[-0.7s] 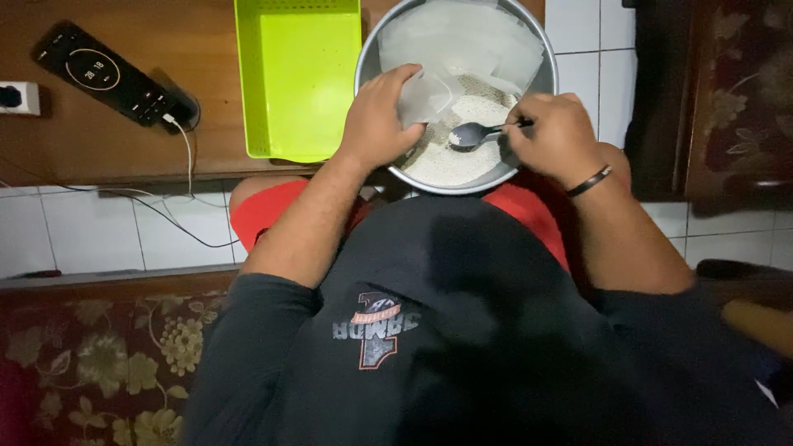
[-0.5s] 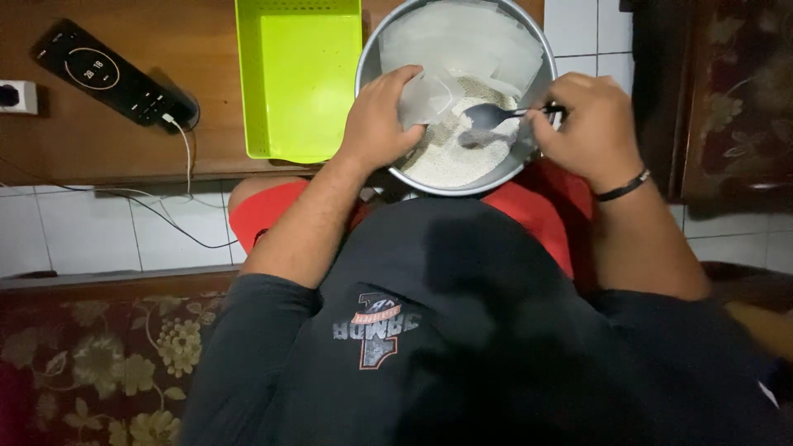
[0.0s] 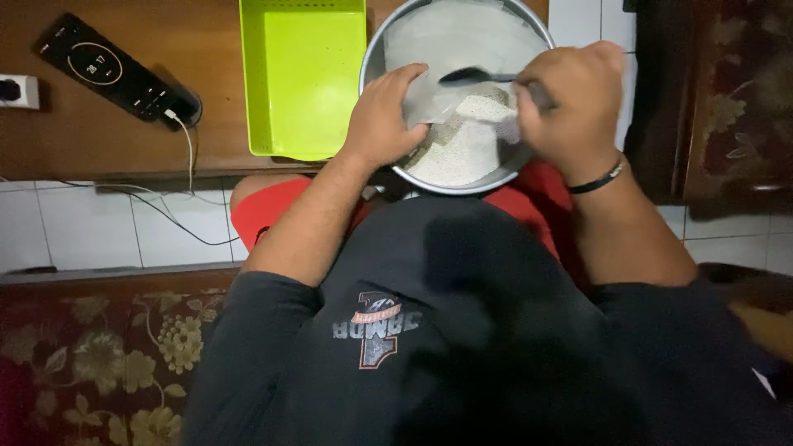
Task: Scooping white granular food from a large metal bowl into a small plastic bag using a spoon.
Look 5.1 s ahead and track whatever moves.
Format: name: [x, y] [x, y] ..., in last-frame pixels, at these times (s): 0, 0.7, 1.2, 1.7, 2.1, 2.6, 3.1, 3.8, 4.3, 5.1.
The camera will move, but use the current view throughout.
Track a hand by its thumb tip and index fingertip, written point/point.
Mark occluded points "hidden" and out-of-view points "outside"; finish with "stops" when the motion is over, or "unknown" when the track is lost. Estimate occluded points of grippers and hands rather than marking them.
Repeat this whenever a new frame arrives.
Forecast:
dark spoon: [486, 77] [472, 147] [508, 102] [510, 66] [491, 147] [493, 149] [471, 75] [469, 135] [472, 156] [482, 76]
right hand: [519, 89]/[520, 85] [492, 143]/[493, 144] [539, 102]/[546, 101] [540, 80]/[549, 80] [509, 143]/[512, 142] [516, 143]/[518, 138] [503, 81]/[505, 87] [490, 136]/[495, 135] [493, 148]/[489, 149] [511, 82]/[517, 79]

